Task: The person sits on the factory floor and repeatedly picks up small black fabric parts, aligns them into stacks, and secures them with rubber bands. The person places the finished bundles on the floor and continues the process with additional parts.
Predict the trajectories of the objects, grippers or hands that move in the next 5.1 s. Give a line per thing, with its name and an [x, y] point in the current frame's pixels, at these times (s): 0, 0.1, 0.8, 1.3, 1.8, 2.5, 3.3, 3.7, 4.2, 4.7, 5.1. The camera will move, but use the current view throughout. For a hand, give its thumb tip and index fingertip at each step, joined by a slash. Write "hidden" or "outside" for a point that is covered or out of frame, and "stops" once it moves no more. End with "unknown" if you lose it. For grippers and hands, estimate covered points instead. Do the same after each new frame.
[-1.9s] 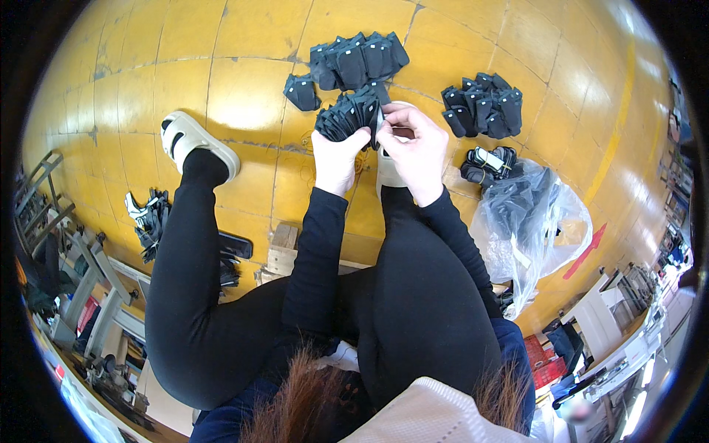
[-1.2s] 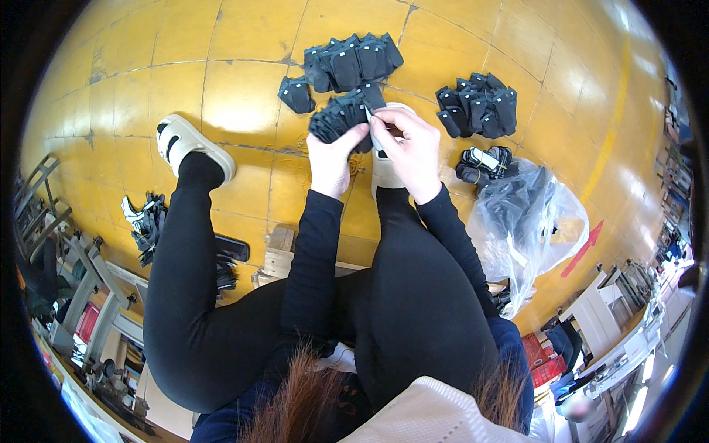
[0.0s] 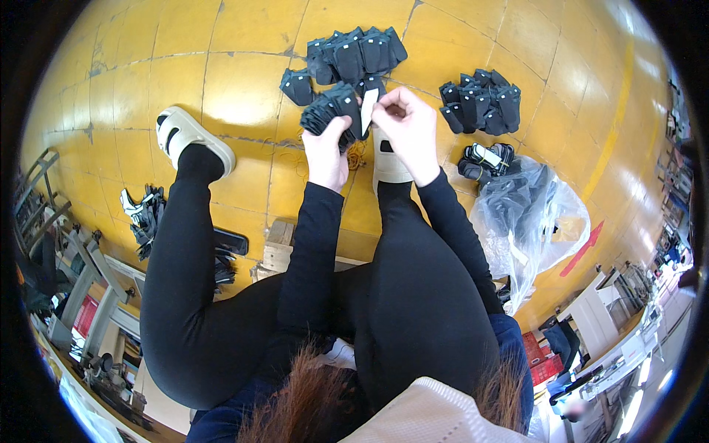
black fabric part with white back: [368, 111] [364, 103] [370, 83] [370, 83] [370, 83] [370, 83] [370, 83] [370, 83] [370, 83] [370, 83] hidden
black fabric part with white back: hidden hidden hidden [348, 118] [388, 112] [449, 133] stops
black fabric part with white back: hidden hidden hidden hidden hidden hidden [372, 112] [365, 118] [365, 118] [367, 116] [371, 88]
left hand: [347, 118]/[342, 99] [332, 115]/[327, 96] [342, 120]/[333, 101] [343, 117]/[337, 102] [330, 120]/[324, 102] [343, 116]/[340, 103] [359, 124]/[352, 111] [356, 121]/[350, 110] [355, 118]/[346, 107] [343, 119]/[335, 106] [328, 119]/[319, 103]
right hand: [373, 111]/[378, 107] [376, 100]/[380, 99] [344, 112]/[347, 104] [353, 113]/[354, 109] [405, 109]/[402, 105] [358, 127]/[364, 111] [369, 118]/[373, 105] [369, 115]/[370, 108] [369, 114]/[369, 111] [377, 111]/[377, 106] [380, 90]/[383, 88]

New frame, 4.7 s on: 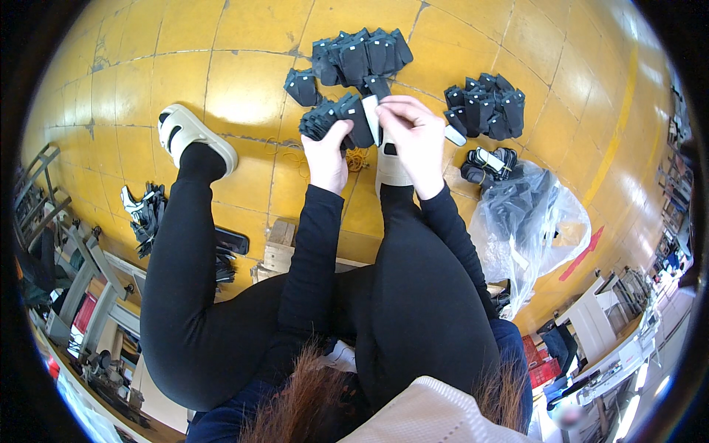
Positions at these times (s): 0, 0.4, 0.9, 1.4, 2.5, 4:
black fabric part with white back: [372, 119] [376, 90] stops
black fabric part with white back: hidden hidden [352, 124] [367, 116] [453, 137] [453, 137]
small bunch of black fabric parts: hidden hidden hidden hidden [372, 118] [382, 130]
left hand: [347, 121]/[339, 107] [332, 121]/[323, 104] [344, 121]/[341, 106] [356, 123]/[352, 112] [360, 124]/[361, 113] [360, 117]/[369, 107]
right hand: [382, 113]/[382, 109] [385, 92]/[388, 91] [366, 121]/[367, 109] [368, 122]/[371, 115] [381, 123]/[384, 106] [401, 123]/[399, 114]

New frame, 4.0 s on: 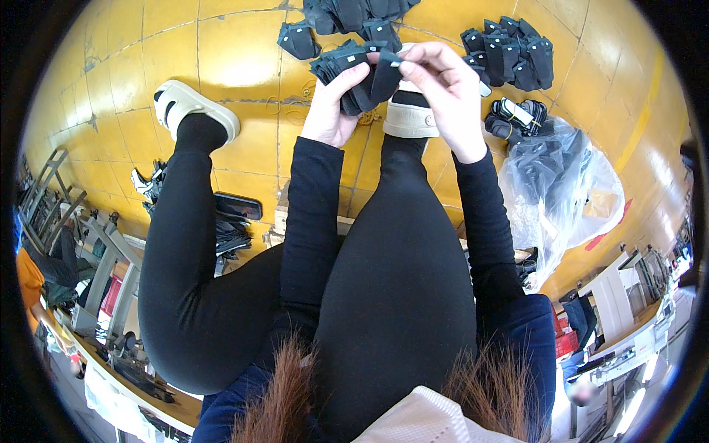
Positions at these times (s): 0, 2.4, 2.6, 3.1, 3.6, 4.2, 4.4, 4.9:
small bunch of black fabric parts: [385, 75] [393, 82] [394, 78] [415, 56] [396, 66] [388, 62] [393, 62] [382, 67]
left hand: [359, 64]/[371, 53] [365, 67]/[368, 49] [361, 67]/[366, 45] [346, 70]/[366, 45] [361, 75]/[372, 51] [357, 59]/[360, 43] [364, 62]/[368, 44] [360, 67]/[362, 45]
right hand: [407, 66]/[404, 56] [378, 78]/[378, 69] [385, 73]/[385, 67] [405, 54]/[410, 49] [387, 64]/[388, 53] [373, 73]/[378, 44] [386, 67]/[385, 45] [385, 64]/[379, 26]

